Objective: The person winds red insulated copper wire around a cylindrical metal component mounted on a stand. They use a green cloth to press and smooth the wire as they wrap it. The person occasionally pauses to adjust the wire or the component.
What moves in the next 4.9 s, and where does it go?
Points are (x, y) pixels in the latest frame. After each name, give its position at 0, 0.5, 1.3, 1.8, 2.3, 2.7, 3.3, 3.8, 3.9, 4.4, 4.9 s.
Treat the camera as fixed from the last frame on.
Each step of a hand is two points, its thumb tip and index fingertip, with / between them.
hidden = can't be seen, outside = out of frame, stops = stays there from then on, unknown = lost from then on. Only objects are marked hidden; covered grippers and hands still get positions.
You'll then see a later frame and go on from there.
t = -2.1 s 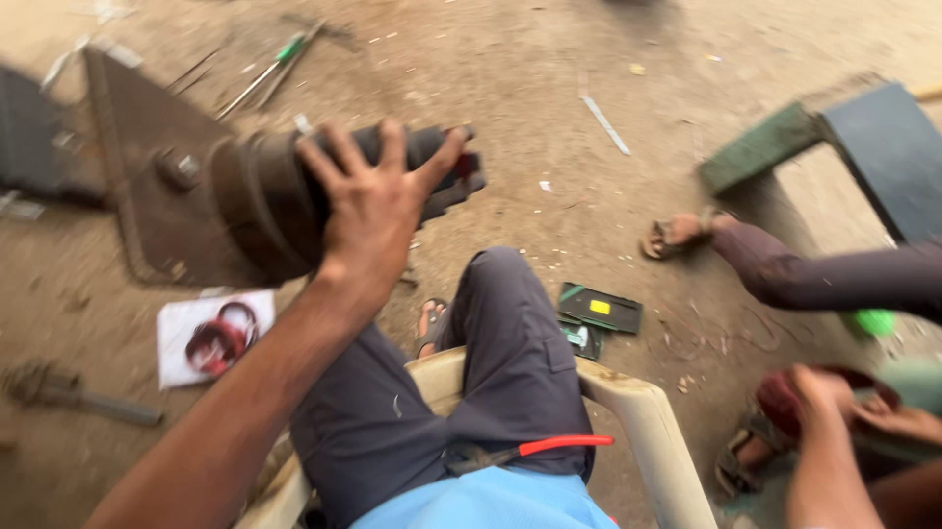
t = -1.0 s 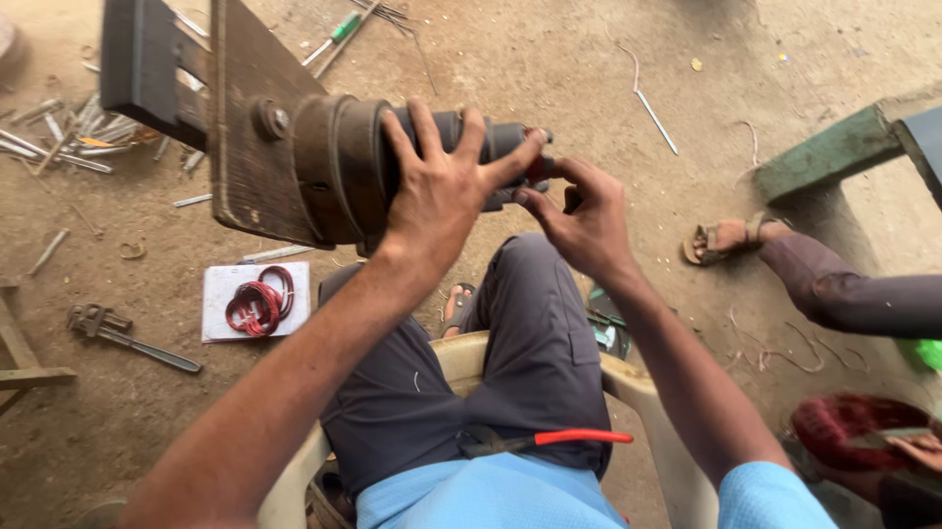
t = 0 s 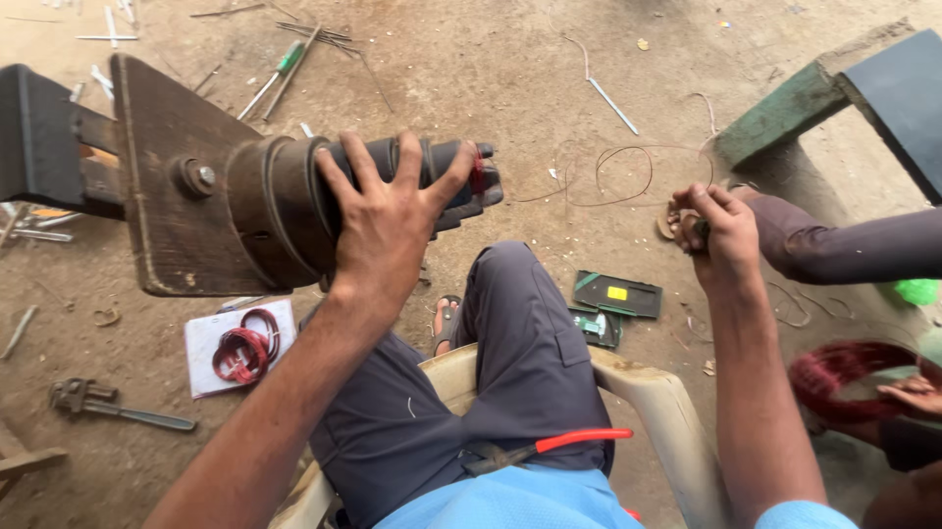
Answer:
stepped cylindrical winding form with wooden plate: (306, 209) (324, 209) (318, 210) (335, 218) (348, 304) (347, 333) (362, 332) (357, 342) stops
red insulated copper wire: (478, 173) (489, 176) (490, 184) (504, 194) (546, 268) (552, 283) (566, 282) (560, 288) stops
small dark green cloth: (698, 231) (549, 219) (565, 223) (587, 255) (617, 297) (629, 323) (639, 323) (633, 330) stops
left hand: (407, 207)/(471, 142) (419, 212)/(479, 145) (420, 214)/(483, 150) (432, 212)/(466, 148) (473, 288)/(482, 242) (490, 316)/(490, 268) (508, 317)/(508, 263) (502, 324)/(502, 272) (501, 322)/(502, 273) (499, 329)/(499, 280) (499, 328)/(499, 281)
right hand: (697, 185)/(683, 196) (515, 211)/(511, 185) (540, 200)/(533, 190) (537, 201)/(535, 204) (574, 280)/(585, 283) (586, 300)/(597, 311) (595, 298)/(608, 316) (587, 304)/(605, 322) stops

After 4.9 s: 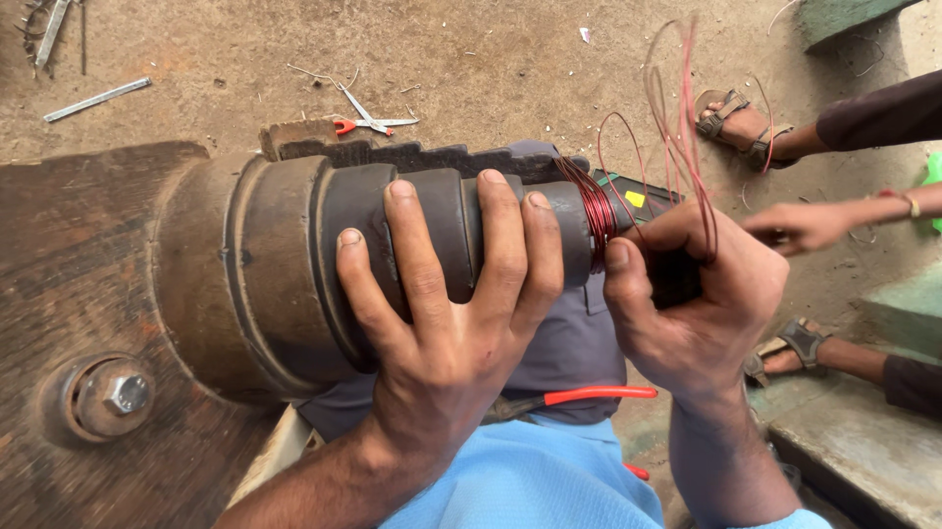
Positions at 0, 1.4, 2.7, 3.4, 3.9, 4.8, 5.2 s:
stepped cylindrical winding form with wooden plate: (315, 273) (316, 273) (328, 276) (330, 279) (335, 269) (317, 230) (296, 224)
red insulated copper wire: (598, 217) (604, 216) (611, 215) (611, 213) (610, 206) (539, 157) (510, 136)
small dark green cloth: (673, 275) (678, 275) (682, 275) (683, 274) (677, 274) (618, 202) (597, 187)
left hand: (510, 256)/(520, 201) (520, 251)/(533, 194) (527, 255)/(541, 195) (525, 257)/(541, 196) (525, 255)/(533, 197) (476, 218)/(564, 166) (452, 201)/(534, 148)
right hand: (618, 238)/(640, 261) (623, 235)/(648, 266) (627, 239)/(653, 269) (626, 236)/(653, 270) (623, 230)/(648, 261) (579, 183)/(574, 186) (559, 174)/(542, 163)

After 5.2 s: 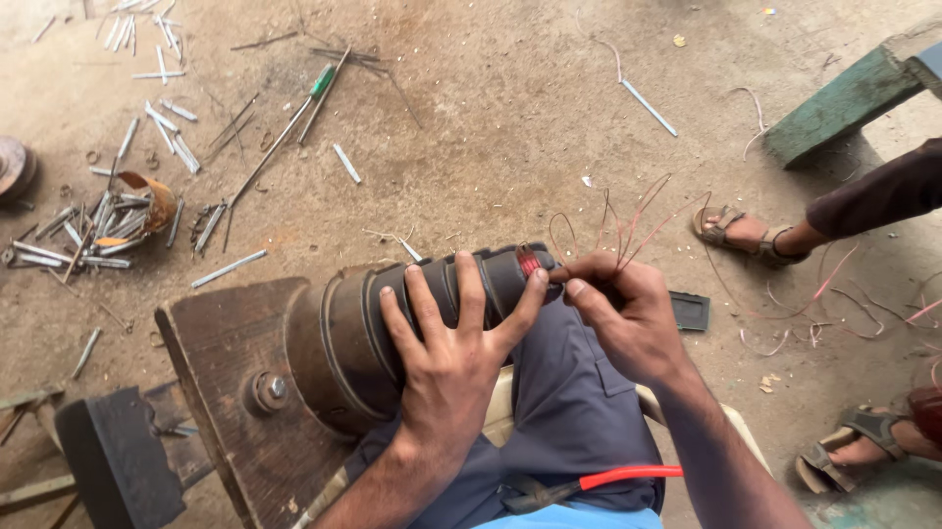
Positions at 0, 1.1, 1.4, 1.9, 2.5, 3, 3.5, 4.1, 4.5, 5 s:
stepped cylindrical winding form with wooden plate: (368, 344) (387, 316) (402, 311) (381, 323) (367, 277) (359, 275) (346, 297) (323, 334) stops
red insulated copper wire: (528, 263) (541, 244) (550, 249) (536, 251) (425, 263) (392, 263) (411, 268) (476, 259) (469, 262) (481, 259)
small dark green cloth: (606, 294) (602, 275) (596, 215) (636, 238) (778, 307) (758, 325) (735, 345) (573, 210) (488, 217) (512, 220)
left hand: (487, 317)/(542, 268) (496, 292)/(518, 236) (510, 289)/(556, 248) (490, 315)/(543, 261) (396, 312)/(435, 271) (367, 315)/(413, 267) unknown
right hand: (572, 287)/(557, 280) (562, 285)/(553, 274) (546, 239)/(553, 244) (607, 198)/(594, 205) (780, 258)/(755, 272) (736, 351)/(732, 360) (750, 350)/(743, 331) (591, 214)/(583, 203) (501, 211)/(493, 200) (530, 216)/(525, 208)

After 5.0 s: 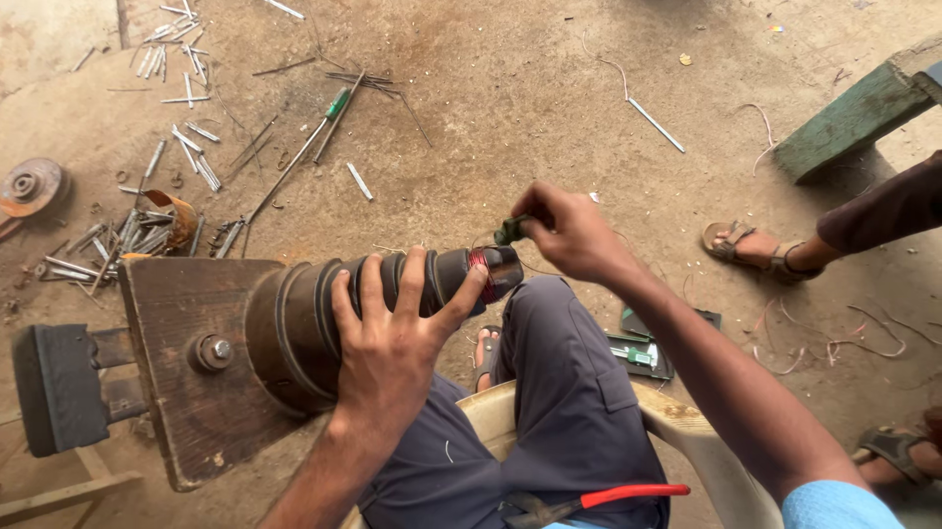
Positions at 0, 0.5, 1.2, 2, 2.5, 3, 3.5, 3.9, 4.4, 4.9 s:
stepped cylindrical winding form with wooden plate: (316, 329) (321, 328) (340, 329) (393, 289) (377, 277) (413, 280) (415, 249) (377, 260) (363, 256) (371, 257)
red insulated copper wire: (480, 269) (481, 262) (509, 265) (560, 257) (540, 225) (600, 236) (579, 232) (540, 215) (513, 201) (536, 210)
small dark green cloth: (511, 231) (520, 250) (489, 211) (553, 218) (560, 320) (544, 192) (560, 159) (596, 282) (568, 308) (541, 334)
left hand: (436, 313)/(483, 267) (433, 312)/(482, 262) (456, 314)/(500, 266) (486, 276)/(494, 233) (458, 247)/(446, 203) (487, 258)/(474, 222) (485, 233)/(479, 200) (464, 227)/(473, 203) (445, 230)/(452, 204) (448, 240)/(467, 212)
right hand: (528, 226)/(524, 219) (535, 225)/(519, 230) (508, 200)/(486, 201) (583, 215)/(557, 212) (584, 322)/(560, 315) (563, 192)/(542, 193) (600, 166)/(572, 174) (621, 290)/(590, 292) (597, 318)/(575, 311) (573, 317)/(553, 316)

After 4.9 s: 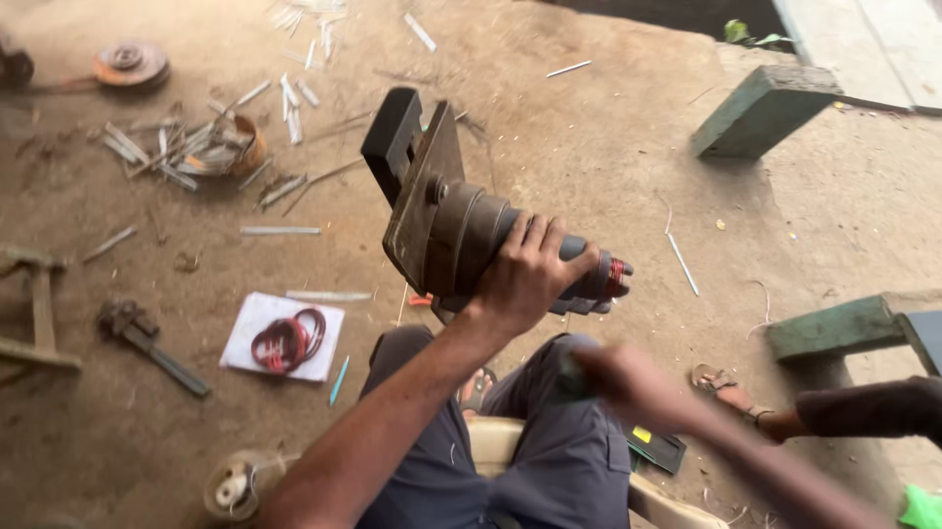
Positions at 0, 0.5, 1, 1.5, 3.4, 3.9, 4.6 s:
stepped cylindrical winding form with wooden plate: (497, 250) (476, 247) (464, 259) (480, 260) (521, 255) (530, 256) (502, 246)
red insulated copper wire: (614, 276) (595, 270) (532, 290) (561, 315) (625, 289) stops
small dark green cloth: (574, 375) (558, 385) (546, 383) hidden (699, 292) (697, 307) hidden
left hand: (564, 263)/(590, 250) (547, 259)/(571, 242) (532, 287)/(575, 267) (534, 296)/(568, 264) (584, 271)/(589, 245) (585, 266)/(595, 241) (574, 267)/(576, 256)
right hand: (607, 371)/(591, 364) (577, 380)/(555, 357) (550, 397)/(540, 366) (564, 331)/(562, 326) (704, 307)/(689, 299) (709, 324)/(692, 315) (565, 339)/(554, 320)

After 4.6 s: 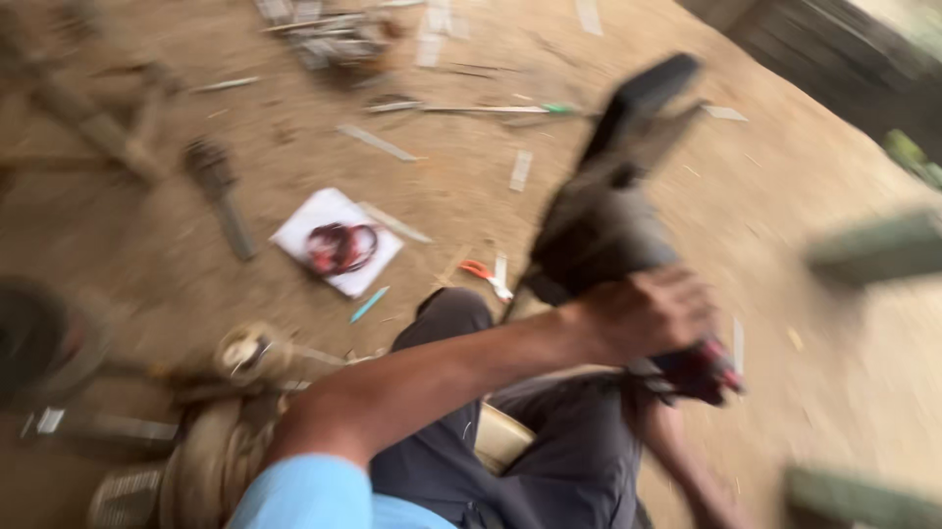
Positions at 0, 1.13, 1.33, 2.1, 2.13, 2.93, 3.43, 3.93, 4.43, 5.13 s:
stepped cylindrical winding form with wooden plate: (618, 264) (618, 261) (633, 275) (628, 273) (623, 268) (629, 266) (624, 249) (626, 253) (643, 271) (657, 265)
red insulated copper wire: (709, 364) (692, 340) (718, 356) (687, 357) (688, 351) (693, 341) (712, 321) (695, 323) (717, 350) (744, 349)
small dark green cloth: hidden (604, 435) (771, 367) (639, 381) (635, 381) (723, 352) (699, 404) (647, 437) (617, 439) (780, 408)
left hand: (687, 324)/(696, 313) (681, 304)/(708, 282) (691, 316)/(719, 297) (681, 317)/(709, 296) (680, 309)/(709, 287) (681, 312)/(709, 289) (690, 293)/(715, 275) (681, 300)/(709, 281) (699, 313)/(726, 294) (715, 307)/(738, 290)
right hand: (614, 381)/(612, 357) (626, 441)/(614, 428) (777, 402)/(757, 394) (651, 342)/(643, 330) (638, 361)/(631, 350) (745, 378)/(729, 364) (714, 415)/(691, 409) (671, 444)/(655, 424) (648, 447)/(637, 433) (790, 433)/(774, 396)

